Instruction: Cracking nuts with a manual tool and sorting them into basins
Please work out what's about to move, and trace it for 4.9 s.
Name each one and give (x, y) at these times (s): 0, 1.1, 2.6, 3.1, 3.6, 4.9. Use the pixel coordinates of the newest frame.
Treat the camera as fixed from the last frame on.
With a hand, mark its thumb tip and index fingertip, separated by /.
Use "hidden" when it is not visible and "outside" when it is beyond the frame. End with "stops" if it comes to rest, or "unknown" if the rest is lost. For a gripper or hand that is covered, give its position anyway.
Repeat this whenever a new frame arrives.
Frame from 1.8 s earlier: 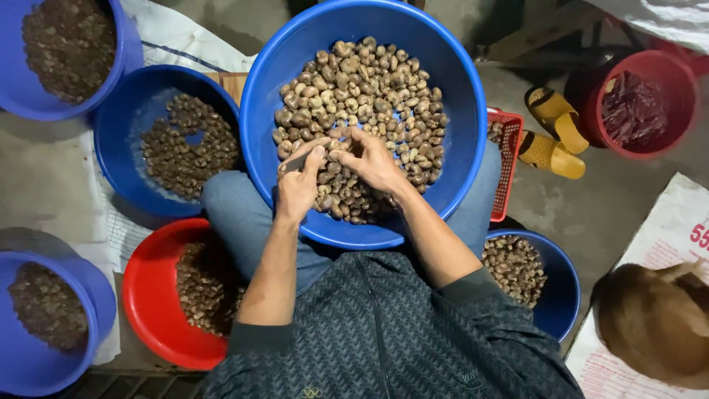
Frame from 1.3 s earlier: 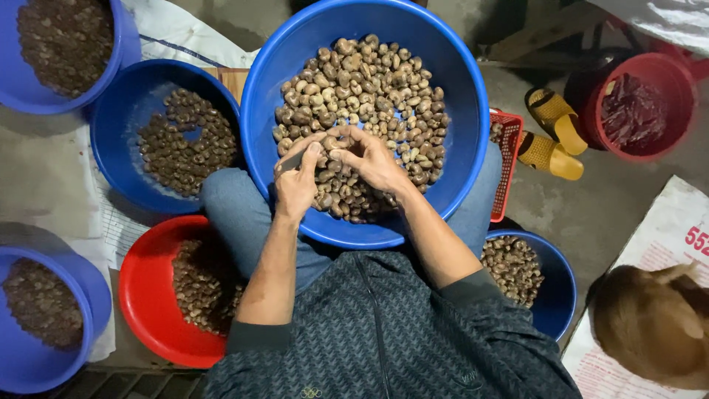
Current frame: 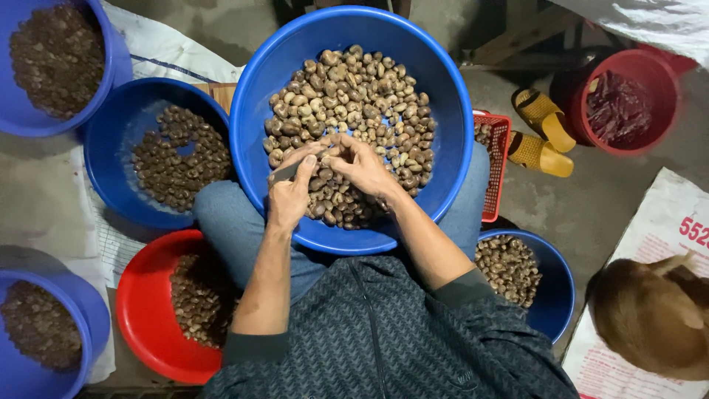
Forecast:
left hand: (312, 154)/(319, 146) (308, 156)/(316, 146) (308, 152)/(316, 148) (309, 154)/(314, 149) (315, 154)/(318, 146) (296, 146)/(303, 135)
right hand: (330, 161)/(325, 144) (328, 152)/(320, 143) (511, 242)/(520, 244) (452, 313)/(436, 302) unknown

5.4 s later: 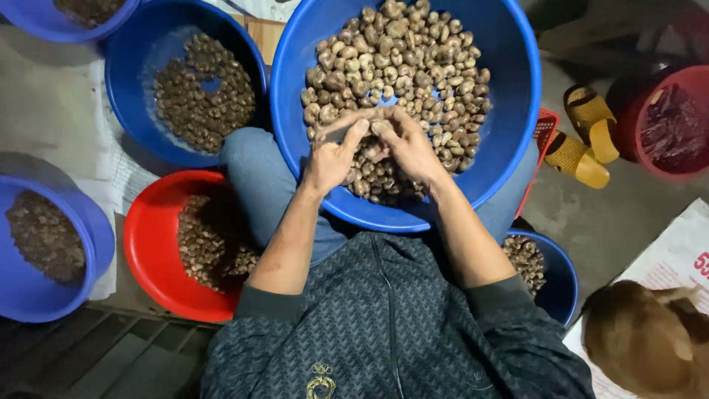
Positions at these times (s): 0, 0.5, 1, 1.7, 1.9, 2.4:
right hand: (375, 126)/(372, 115) (380, 126)/(378, 106) (378, 131)/(379, 107) (380, 130)/(385, 112) (385, 125)/(383, 105) (378, 131)/(376, 107)

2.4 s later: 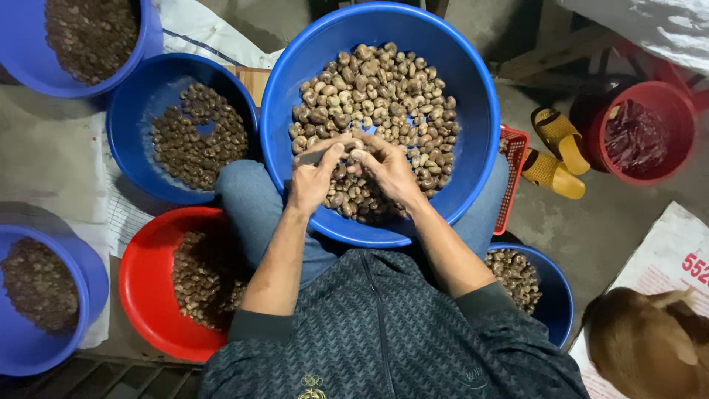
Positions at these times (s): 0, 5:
left hand: (342, 146)/(350, 142) (324, 140)/(332, 133)
right hand: (356, 154)/(352, 132) (503, 56)/(490, 29)

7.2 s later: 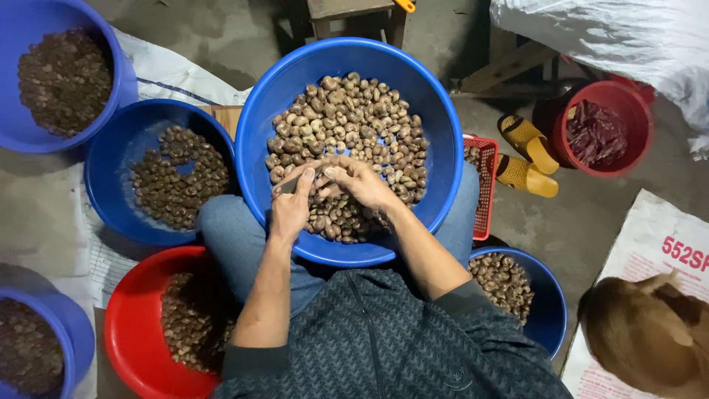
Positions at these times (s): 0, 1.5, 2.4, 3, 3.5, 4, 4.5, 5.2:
small flat metal knife: (290, 185) (289, 187) (286, 186) (294, 188) (276, 181) (277, 185) (286, 183) (297, 185)
left hand: (310, 171)/(317, 164) (310, 170)/(319, 162) (306, 170)/(316, 164) (316, 172)/(322, 165) (297, 169)/(301, 160) (299, 172)/(304, 163) (308, 170)/(313, 163) (324, 175)/(331, 169)
right hand: (327, 170)/(320, 163) (330, 165)/(325, 163) (332, 166)/(325, 156) (334, 170)/(324, 161) (506, 191)/(505, 188) (523, 246)/(531, 245) (356, 184)/(352, 174) (333, 177)/(326, 169)

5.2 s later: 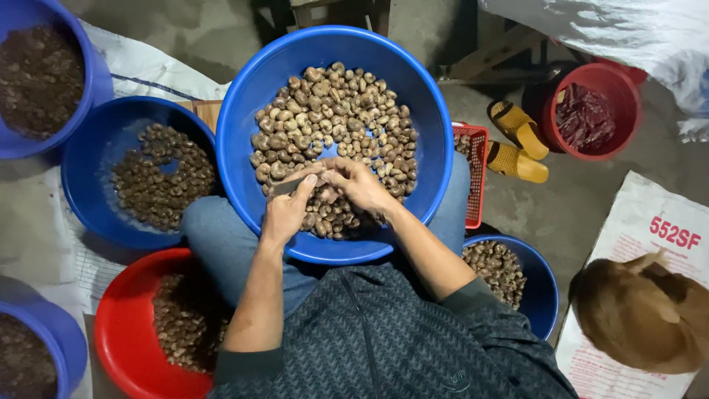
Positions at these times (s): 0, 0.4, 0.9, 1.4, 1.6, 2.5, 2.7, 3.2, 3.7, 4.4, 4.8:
left hand: (315, 175)/(323, 168) (308, 174)/(315, 166) (304, 175)/(315, 168) (303, 174)/(315, 168) (301, 174)/(313, 169) (303, 174)/(313, 167) (304, 175)/(314, 168) (306, 174)/(312, 170) (314, 175)/(319, 170) (316, 181)/(319, 175) (312, 181)/(318, 176)
right hand: (325, 176)/(317, 167) (328, 171)/(320, 159) (327, 173)/(320, 162) (327, 173)/(324, 166) (325, 174)/(324, 166) (323, 174)/(329, 177) (324, 173)/(332, 178) (432, 175)/(437, 177) (502, 252)/(513, 254) (363, 220)/(359, 206) (355, 204)/(361, 201)

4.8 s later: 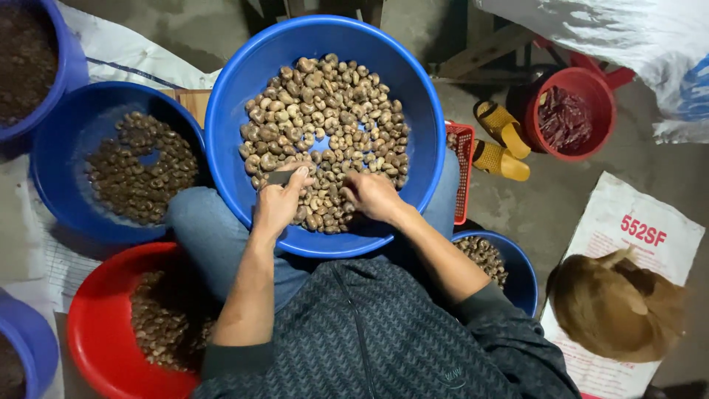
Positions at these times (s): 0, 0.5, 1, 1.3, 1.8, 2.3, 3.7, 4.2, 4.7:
right hand: (346, 195)/(352, 193) (346, 226)/(350, 218) (323, 190)/(324, 187) (316, 168)/(310, 162) (319, 168)/(309, 157) (321, 169)/(311, 156) (325, 165)/(311, 150) (319, 168)/(304, 151) (325, 166)/(308, 151)

